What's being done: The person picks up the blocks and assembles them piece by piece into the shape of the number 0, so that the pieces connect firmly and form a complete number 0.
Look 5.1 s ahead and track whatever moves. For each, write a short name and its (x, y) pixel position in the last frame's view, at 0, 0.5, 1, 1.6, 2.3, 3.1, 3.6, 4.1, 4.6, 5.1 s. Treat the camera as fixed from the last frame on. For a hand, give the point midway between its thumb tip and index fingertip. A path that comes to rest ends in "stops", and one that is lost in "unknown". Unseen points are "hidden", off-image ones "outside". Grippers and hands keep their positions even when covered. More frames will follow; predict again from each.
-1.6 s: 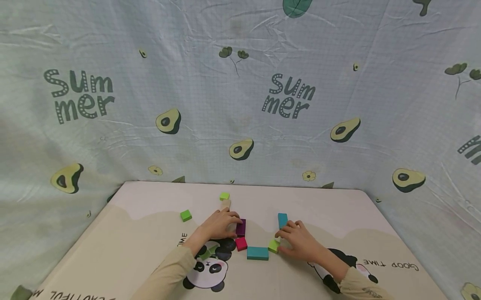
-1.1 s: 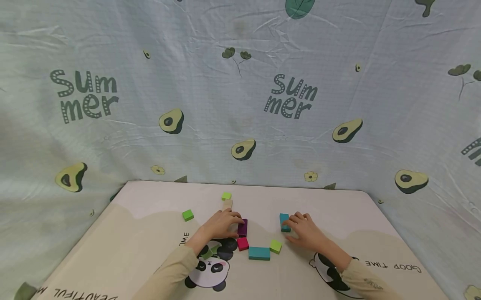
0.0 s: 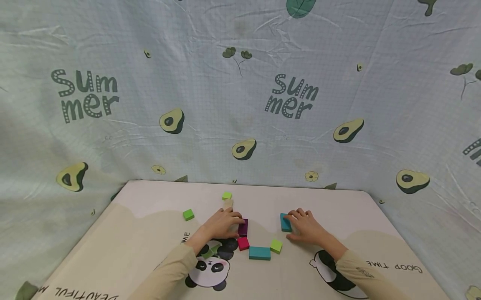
teal rectangular block: (286, 222) (286, 222) (286, 222) (283, 223) (277, 226) stops
right hand: (282, 226) (281, 225) (282, 224) (279, 225) (273, 229) stops

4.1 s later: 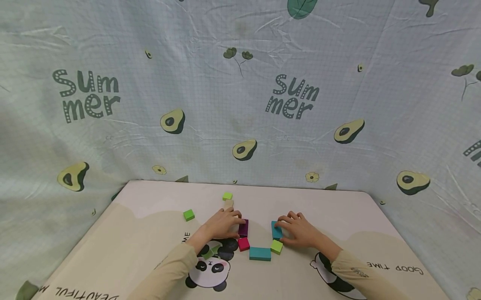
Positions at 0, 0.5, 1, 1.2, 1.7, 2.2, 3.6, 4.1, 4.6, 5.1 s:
left hand: (240, 230) (240, 229) (239, 229) (239, 230) (239, 229) (232, 227) (191, 215) (188, 216) stops

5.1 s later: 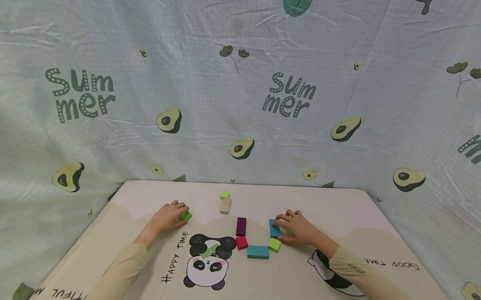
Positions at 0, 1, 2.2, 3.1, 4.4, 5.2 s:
green square block: (186, 216) (212, 212) (240, 209) (239, 210) (240, 212) (245, 211)
left hand: (185, 216) (211, 214) (239, 211) stops

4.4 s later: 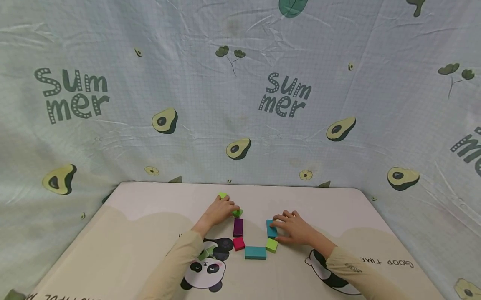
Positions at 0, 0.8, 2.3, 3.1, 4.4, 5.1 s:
left hand: (233, 212) (237, 213) (236, 214) (237, 210) (217, 201) (218, 199)

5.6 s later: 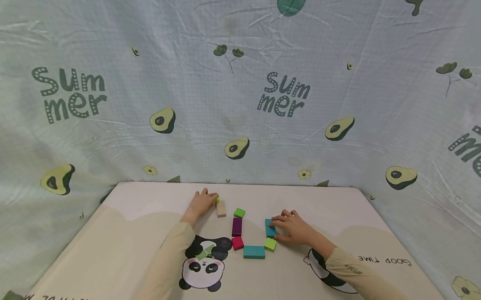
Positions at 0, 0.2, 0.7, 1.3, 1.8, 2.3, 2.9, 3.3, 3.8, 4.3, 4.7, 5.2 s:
lime green square block: (216, 199) (215, 201) (212, 201) (218, 200) (239, 205) (254, 217) (254, 218) (254, 218) (258, 214) (262, 213) stops
left hand: (213, 201) (212, 201) (210, 201) (216, 202) (236, 207) (252, 219) (250, 219) (247, 224) (251, 222) (253, 220) stops

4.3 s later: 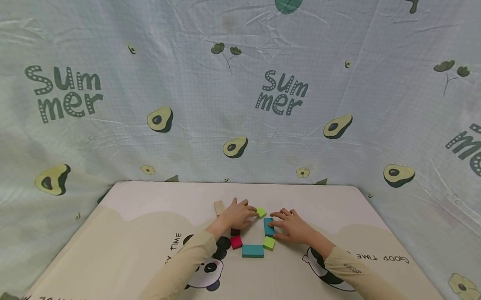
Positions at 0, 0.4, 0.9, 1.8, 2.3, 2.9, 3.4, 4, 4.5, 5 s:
left hand: (252, 219) (255, 220) (255, 219) (254, 218) (255, 219) (247, 211) (234, 207) (220, 206) (217, 211) (218, 210)

